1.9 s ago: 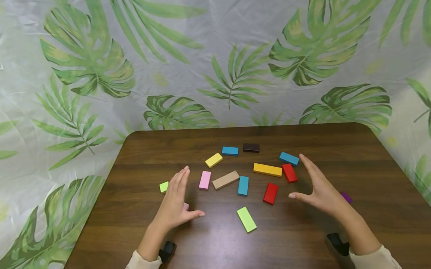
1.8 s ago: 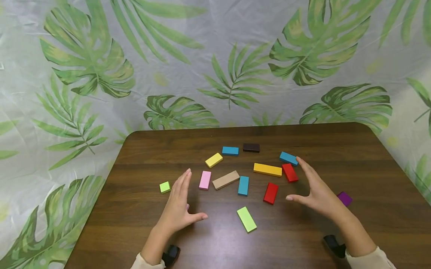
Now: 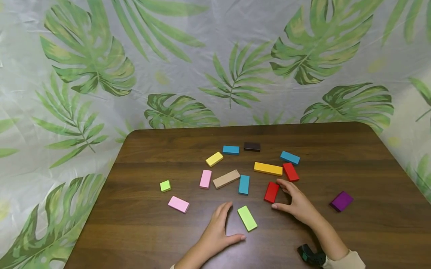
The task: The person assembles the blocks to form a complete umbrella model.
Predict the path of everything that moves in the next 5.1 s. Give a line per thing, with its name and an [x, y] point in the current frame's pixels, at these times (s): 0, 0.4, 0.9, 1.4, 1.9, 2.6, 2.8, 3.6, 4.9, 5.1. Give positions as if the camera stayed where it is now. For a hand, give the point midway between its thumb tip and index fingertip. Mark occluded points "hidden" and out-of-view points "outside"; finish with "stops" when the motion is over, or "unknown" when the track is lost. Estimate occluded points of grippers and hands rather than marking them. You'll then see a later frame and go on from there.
red block: [271, 192] [271, 192] [271, 192] [270, 192] [264, 192] [258, 193] [257, 194] hidden [249, 197] [249, 198]
left hand: [241, 217] [246, 218] [247, 218] [249, 217] stops
right hand: [276, 191] [275, 191] [274, 191] [274, 191] [268, 190] [262, 192] [261, 191] unknown

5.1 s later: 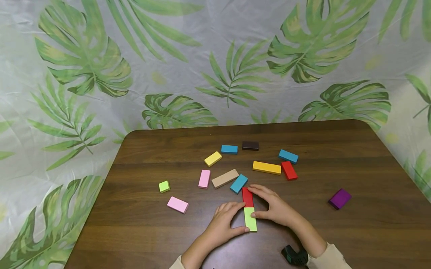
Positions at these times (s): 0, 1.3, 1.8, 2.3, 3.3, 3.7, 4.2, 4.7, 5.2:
long tan wooden block: [226, 178] [226, 178] [226, 178] [226, 178] [226, 178] [226, 178] [224, 176] [225, 171] [223, 169]
left hand: [250, 214] [251, 215] [251, 215] [251, 215] [238, 194] [236, 189] [237, 185] [242, 182] [243, 183]

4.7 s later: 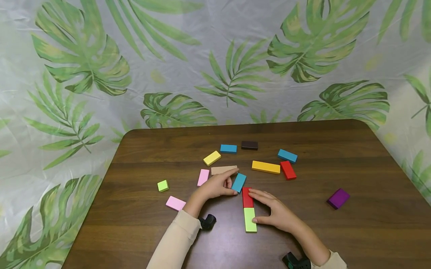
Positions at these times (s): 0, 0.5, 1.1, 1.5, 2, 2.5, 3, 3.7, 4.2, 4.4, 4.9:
left hand: [241, 181] [242, 183] [241, 175] [241, 173] [242, 173] [244, 174] [245, 174] [245, 180] stops

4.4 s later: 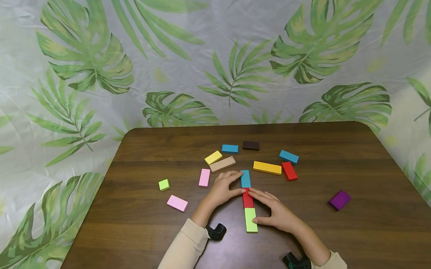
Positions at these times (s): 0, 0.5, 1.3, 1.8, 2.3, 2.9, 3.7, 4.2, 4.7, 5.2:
long tan wooden block: [223, 164] [223, 164] [223, 164] [223, 164] [224, 163] [224, 165] [230, 165] [231, 166] stops
pink block: [205, 177] [205, 177] [205, 177] [205, 177] [201, 177] [195, 175] stops
left hand: [247, 180] [247, 181] [247, 182] [245, 178] [231, 168] [225, 165] [231, 165] [233, 166] stops

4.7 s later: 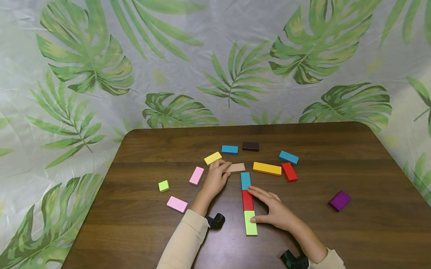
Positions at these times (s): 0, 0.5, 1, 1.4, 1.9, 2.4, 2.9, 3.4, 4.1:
left hand: [234, 167] [234, 168] [234, 168] [234, 168] [234, 168] [241, 174] [244, 178] [245, 181] unknown

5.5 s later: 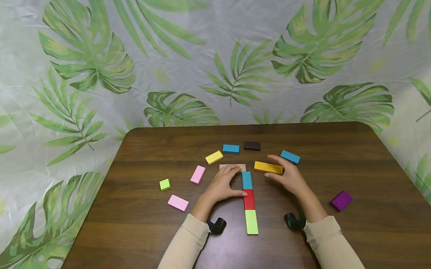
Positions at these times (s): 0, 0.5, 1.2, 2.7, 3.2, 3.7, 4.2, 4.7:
long orange-yellow block: [269, 168] [269, 168] [268, 168] [259, 167] stops
right hand: [268, 165] [268, 165] [269, 166] [260, 166] [260, 167] [260, 167] [260, 167] [264, 162]

